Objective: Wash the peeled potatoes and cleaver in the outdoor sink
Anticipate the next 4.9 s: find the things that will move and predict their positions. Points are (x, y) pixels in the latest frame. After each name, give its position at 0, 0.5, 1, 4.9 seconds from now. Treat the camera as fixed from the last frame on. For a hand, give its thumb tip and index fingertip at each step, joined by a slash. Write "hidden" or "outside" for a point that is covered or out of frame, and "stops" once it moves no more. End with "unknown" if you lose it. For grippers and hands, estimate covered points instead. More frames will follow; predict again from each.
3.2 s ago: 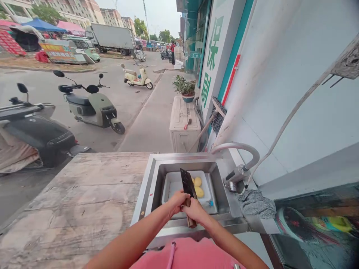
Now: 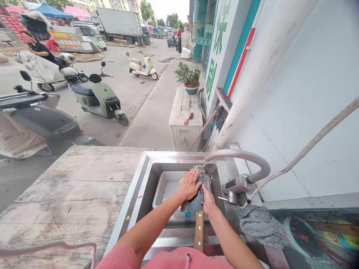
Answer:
cleaver with wooden handle: (203, 198) (195, 197) (174, 190) (109, 188)
left hand: (200, 183)/(198, 172) (200, 196)/(201, 191) (155, 215)/(157, 214) (179, 168)/(184, 171)
right hand: (201, 183)/(196, 185) (200, 182)/(198, 183) (182, 182)/(175, 183) (188, 182)/(189, 179)

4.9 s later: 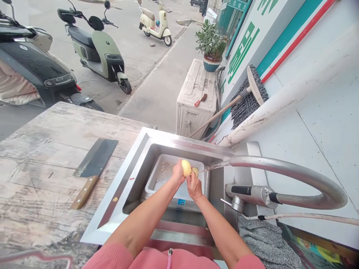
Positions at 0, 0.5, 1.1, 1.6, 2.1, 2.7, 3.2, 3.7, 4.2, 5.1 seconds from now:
peeled potato: (186, 167) (114, 163) (108, 169) stops
peeled potato: hidden hidden (195, 171) (189, 170) (187, 169) (188, 171) (188, 172) (189, 173) (190, 172) (183, 180)
left hand: (182, 156)/(186, 162) (117, 167)/(113, 155) (154, 160)/(153, 150) (187, 157)/(190, 162) (189, 154)/(190, 161) (190, 156)/(192, 164) (192, 157)/(193, 165) (193, 159)/(194, 166) (192, 158)/(195, 161) (187, 171)/(184, 170)
right hand: (188, 174)/(189, 170) (184, 178)/(186, 174) (197, 165)/(190, 168) (193, 165)/(189, 166) (189, 168)/(186, 164) (190, 170)/(187, 165) (192, 170)/(188, 163) (192, 171)/(189, 162) (194, 166)/(190, 165) (182, 165)/(180, 171)

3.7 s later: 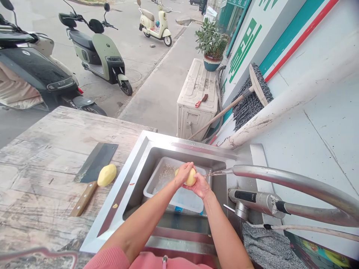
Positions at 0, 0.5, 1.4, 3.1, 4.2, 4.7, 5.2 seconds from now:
peeled potato: (190, 177) (191, 176) (184, 184) (95, 193) stops
peeled potato: (177, 173) (177, 173) (177, 173) (174, 180) (166, 179) (171, 180) (165, 180)
left hand: (194, 162)/(195, 170) (193, 162)/(196, 165) (188, 175)/(186, 174) (161, 174)/(161, 169) (164, 169)/(164, 174) (169, 170)/(175, 173) (166, 170)/(169, 175)
right hand: (193, 176)/(190, 166) (195, 170)/(191, 169) (183, 169)/(181, 175) (180, 169)/(176, 176) (186, 168)/(179, 174) (181, 169)/(178, 173) (176, 185)/(174, 186)

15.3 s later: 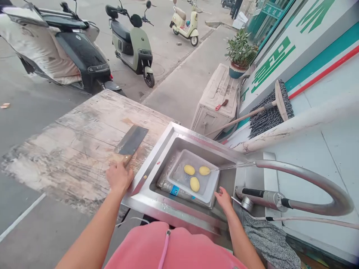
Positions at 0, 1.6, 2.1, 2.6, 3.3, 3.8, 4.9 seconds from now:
cleaver with wooden handle: (131, 145) (219, 173) (215, 178) (218, 178) (197, 164) (182, 146) (169, 146)
white plastic tray: (193, 177) (193, 177) (193, 177) (193, 177) (193, 177) (195, 178) (190, 202)
left hand: (131, 168)/(124, 165) (201, 174)/(204, 170) (200, 180)/(200, 180) (207, 185)/(202, 186) (186, 179)/(175, 182) (168, 168)/(163, 170) (155, 168)/(146, 176)
right hand: (216, 192)/(220, 187) (216, 177)/(216, 179) (229, 182)/(226, 179) unknown

